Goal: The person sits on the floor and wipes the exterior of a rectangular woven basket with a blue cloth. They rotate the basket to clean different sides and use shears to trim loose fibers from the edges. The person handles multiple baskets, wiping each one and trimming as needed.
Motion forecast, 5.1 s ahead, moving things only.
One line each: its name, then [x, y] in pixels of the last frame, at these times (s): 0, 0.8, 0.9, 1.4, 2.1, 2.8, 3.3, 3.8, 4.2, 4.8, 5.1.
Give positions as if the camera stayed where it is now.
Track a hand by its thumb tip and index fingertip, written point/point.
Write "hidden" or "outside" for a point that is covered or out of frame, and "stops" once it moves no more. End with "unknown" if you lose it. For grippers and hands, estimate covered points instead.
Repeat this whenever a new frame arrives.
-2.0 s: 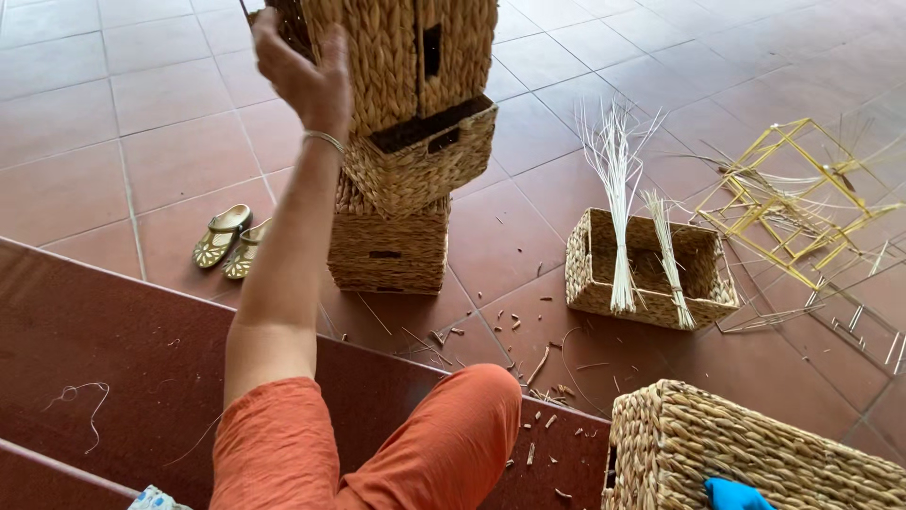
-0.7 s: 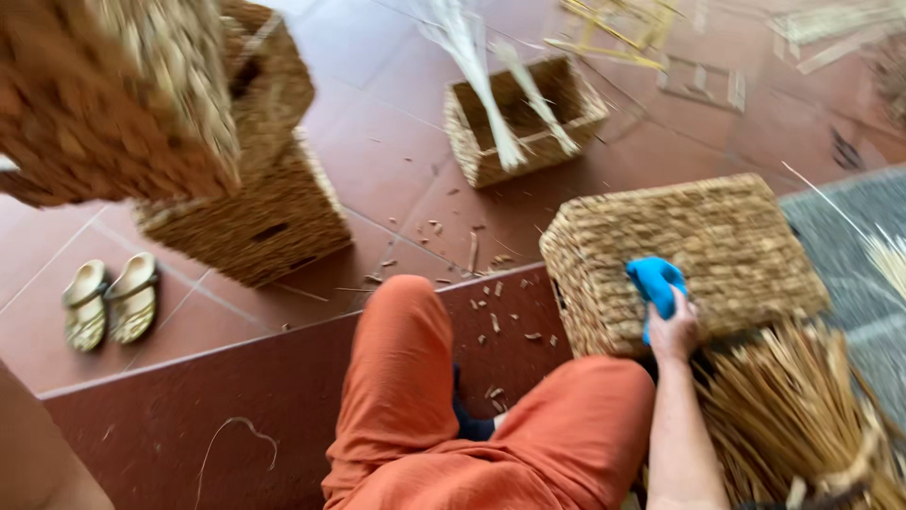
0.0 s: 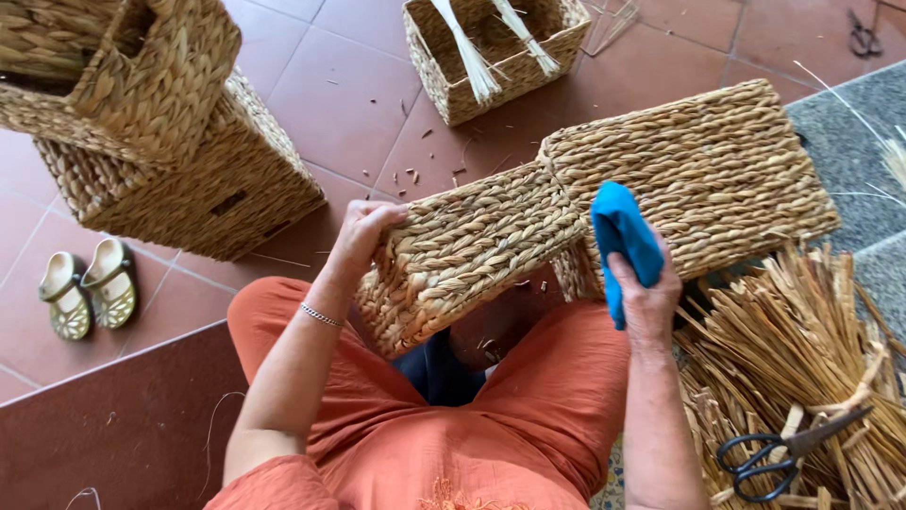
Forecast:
small rectangular woven basket: [467, 252] [482, 255] [482, 254] [463, 255] [454, 254] [465, 265] [485, 262] [461, 281] [487, 267] [447, 294] [465, 285]
blue cloth: [623, 244] [390, 287] [396, 280] [547, 209] [546, 210] [553, 217] [399, 286] [541, 213] [408, 297] [471, 256] [461, 271]
left hand: [397, 213]/[404, 219] [384, 246]/[394, 257] [383, 249]/[393, 260] [402, 282]/[385, 257] [438, 341]/[430, 297] [412, 274]/[397, 244] [368, 244]/[390, 258] [380, 250]/[395, 265] [390, 252]/[399, 264] [378, 252]/[384, 268] [382, 253]/[390, 261]
right hand: [612, 258]/[640, 228] [412, 325]/[412, 293] [431, 310]/[426, 283] [548, 230]/[569, 208] [543, 228]/[567, 207] [545, 238]/[570, 214] [426, 321]/[418, 285] [535, 234]/[555, 210] [445, 329]/[430, 298] [478, 302]/[481, 271] [473, 308]/[476, 275]

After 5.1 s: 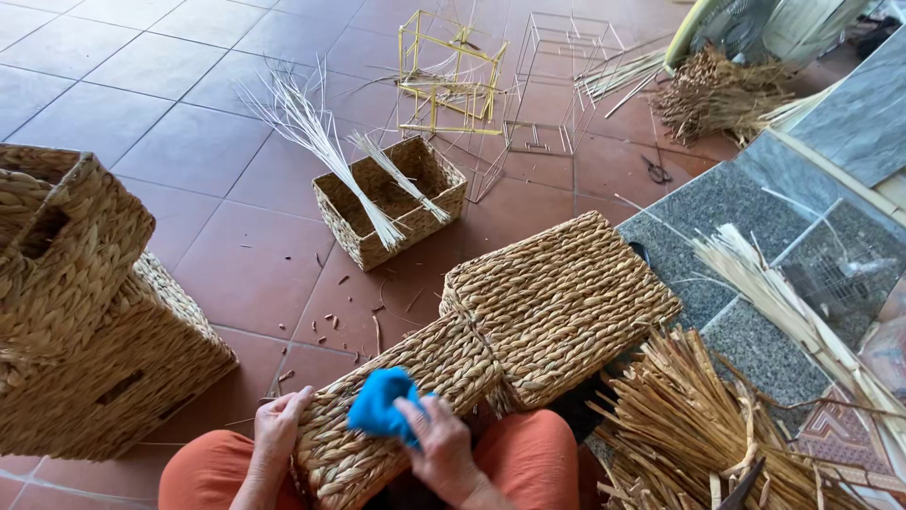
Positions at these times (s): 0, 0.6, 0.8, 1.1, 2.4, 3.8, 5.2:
small rectangular woven basket: [396, 411] [386, 415] [387, 416] [401, 408] [384, 411] [370, 415] [383, 397]
blue cloth: [385, 404] [477, 349] [497, 351] [309, 433] [473, 392] [444, 368] [348, 427]
left hand: [307, 394]/[316, 400] [313, 387]/[319, 397] [315, 386]/[321, 398] [317, 368]/[323, 383] [306, 374]/[304, 386] [296, 391]/[300, 398] [290, 390]/[294, 398]
right hand: [405, 436]/[403, 402] [476, 365]/[494, 348] [488, 360]/[506, 344] [341, 464]/[332, 431] [478, 422]/[480, 390] [448, 397]/[453, 367] [381, 446]/[359, 424]

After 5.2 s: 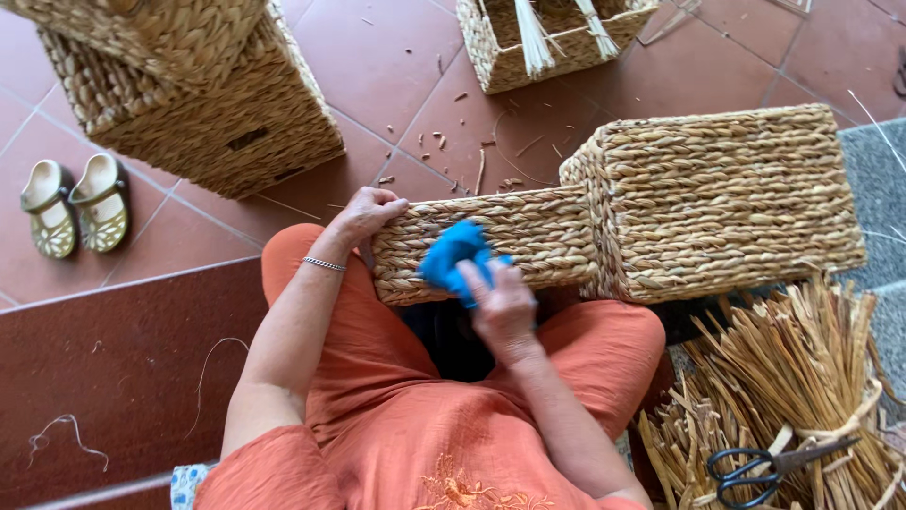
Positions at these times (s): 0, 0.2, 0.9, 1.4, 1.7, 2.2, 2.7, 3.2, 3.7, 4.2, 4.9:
small rectangular woven basket: [488, 244] [481, 245] [471, 260] [484, 248] [456, 247] [472, 235] [484, 241] [476, 242] [511, 225] [487, 240] [507, 211]
blue cloth: [459, 259] [577, 249] [601, 296] [577, 233] [511, 218] [600, 196] [569, 208] [554, 194] [452, 259] [576, 207] [473, 257]
left hand: [405, 203]/[405, 213] [413, 201]/[411, 206] [568, 205]/[539, 216] [481, 188]/[478, 199] [457, 180]/[450, 192] [416, 177]/[428, 193] [451, 186]/[449, 194] [461, 180]/[455, 194] [459, 172]/[453, 190] [461, 170]/[455, 194] [453, 169]/[451, 193]
right hand: [483, 287]/[472, 260] [573, 278]/[588, 251] [601, 295]/[605, 280] [566, 262]/[601, 234] [508, 261]/[533, 223] [582, 223]/[615, 195] [547, 242]/[576, 210] [550, 233]/[562, 201] [460, 296]/[455, 263] [558, 241]/[595, 209] [506, 285]/[495, 256]

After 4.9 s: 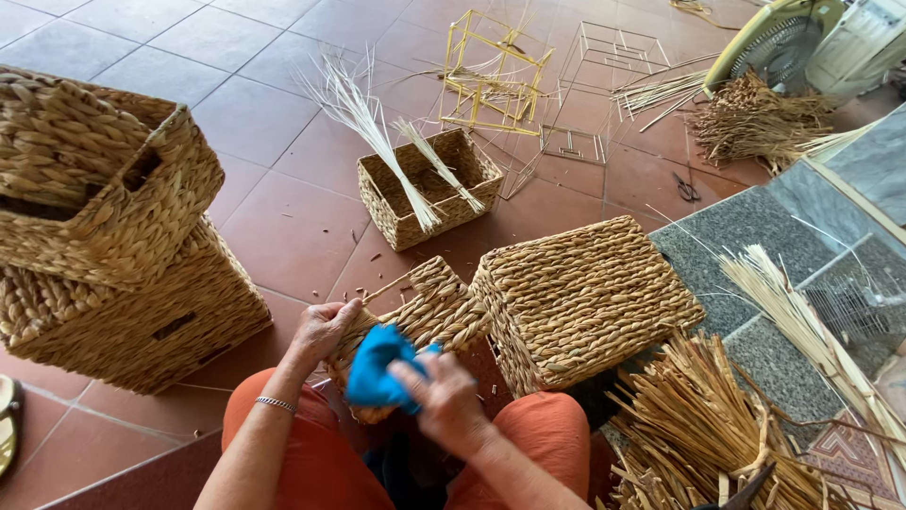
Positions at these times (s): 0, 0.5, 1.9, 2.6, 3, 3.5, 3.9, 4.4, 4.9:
small rectangular woven basket: [411, 326] [420, 324] [407, 345] [399, 346] [400, 348] [400, 356] [398, 351] [404, 359] [419, 335]
blue cloth: [384, 368] [368, 369] [482, 286] [479, 290] [476, 292] [476, 299] [376, 338] [482, 287] [367, 381]
left hand: [356, 302]/[360, 323] [360, 300]/[361, 321] [360, 303]/[369, 325] [413, 320]/[412, 307] [408, 334]/[414, 311] [373, 321]/[371, 301] [328, 306]/[330, 329] [357, 318]/[351, 326] [353, 311]/[347, 319]
right hand: [419, 386]/[401, 361] [398, 401]/[384, 366] [479, 310]/[494, 283] [474, 314]/[497, 288] [470, 316]/[494, 293] [472, 321]/[492, 294] [396, 379]/[390, 332] [476, 310]/[488, 277] [395, 411]/[382, 374]

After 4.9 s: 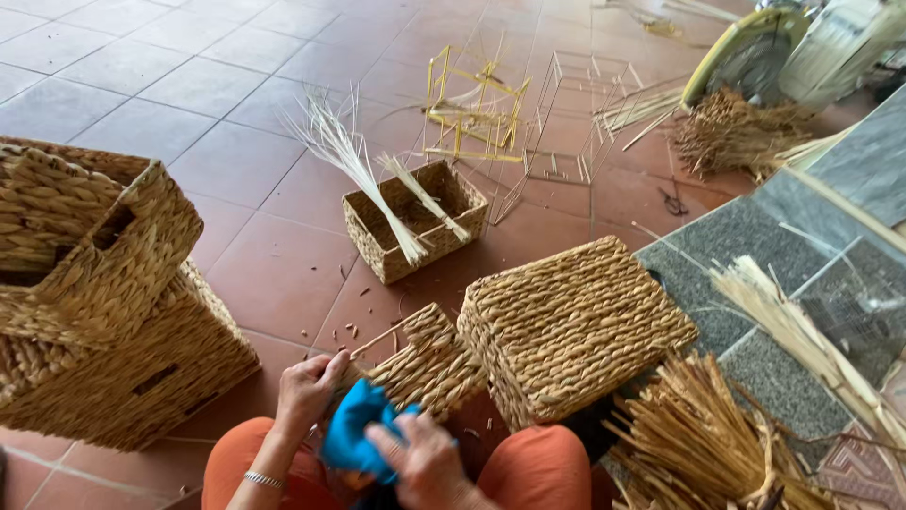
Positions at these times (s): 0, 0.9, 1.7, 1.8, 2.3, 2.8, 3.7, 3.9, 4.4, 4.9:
small rectangular woven basket: [413, 375] [392, 382] [383, 351] [386, 348] [398, 353] [391, 366] [382, 359] [382, 354] [381, 361] [388, 360]
blue cloth: [360, 429] [410, 367] [487, 355] [494, 350] [546, 335] [545, 345] stops
large black-handled shears: outside outside outside outside outside [723, 507] [512, 415] [487, 409] stops
left hand: [344, 355]/[339, 364] [340, 342]/[331, 357] [446, 363]/[445, 346] [445, 361]/[443, 351] [435, 350]/[437, 346] [441, 353]/[438, 349] [430, 344]/[422, 340] [429, 342]/[423, 335] [436, 348]/[426, 347] [419, 317]/[414, 322]
right hand: [390, 460]/[374, 423] [441, 396]/[425, 365] [480, 358]/[485, 343] [491, 355]/[501, 340] [561, 383]/[582, 369] outside [515, 451]/[529, 400] [494, 443]/[502, 392] [496, 442]/[504, 392] [497, 431]/[499, 388]

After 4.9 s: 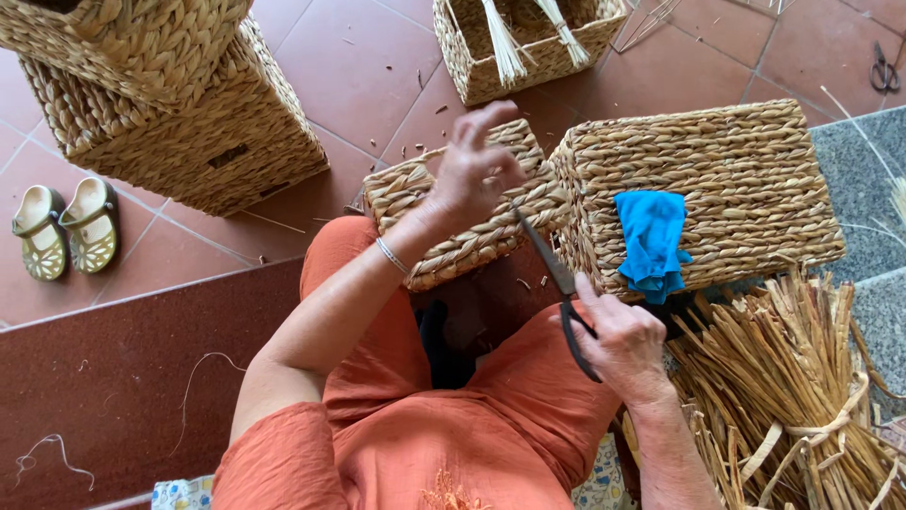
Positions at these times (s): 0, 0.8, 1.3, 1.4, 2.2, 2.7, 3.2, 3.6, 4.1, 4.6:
small rectangular woven basket: [464, 205] [456, 199] [481, 219] [470, 213] [442, 215] [451, 227] [478, 223] [460, 243] [454, 255] [449, 264]
blue cloth: [651, 244] [651, 244] [653, 213] [651, 207] [559, 195] [543, 190] [401, 242] [541, 208] [548, 216] [558, 232]
large black-handled shears: [566, 288] [755, 476] [765, 485] [765, 485] [765, 485] [765, 485] [765, 485] hidden hidden hidden
left hand: [514, 164]/[506, 167] [509, 117]/[478, 142] [460, 184]/[446, 198] [438, 182]/[427, 193] [387, 163]/[388, 180] [376, 193]/[379, 205] [383, 201]/[385, 216] [367, 217]/[374, 207] [370, 220]/[377, 215] [375, 240]/[375, 246]
right hand: [567, 317]/[586, 273] [744, 475]/[764, 479] [622, 237]/[673, 207] [628, 234]/[661, 205] [548, 216]/[571, 187] [527, 224]/[552, 190] [427, 273]/[410, 252] [534, 239]/[545, 209] [540, 251]/[557, 221] [543, 262]/[570, 236]

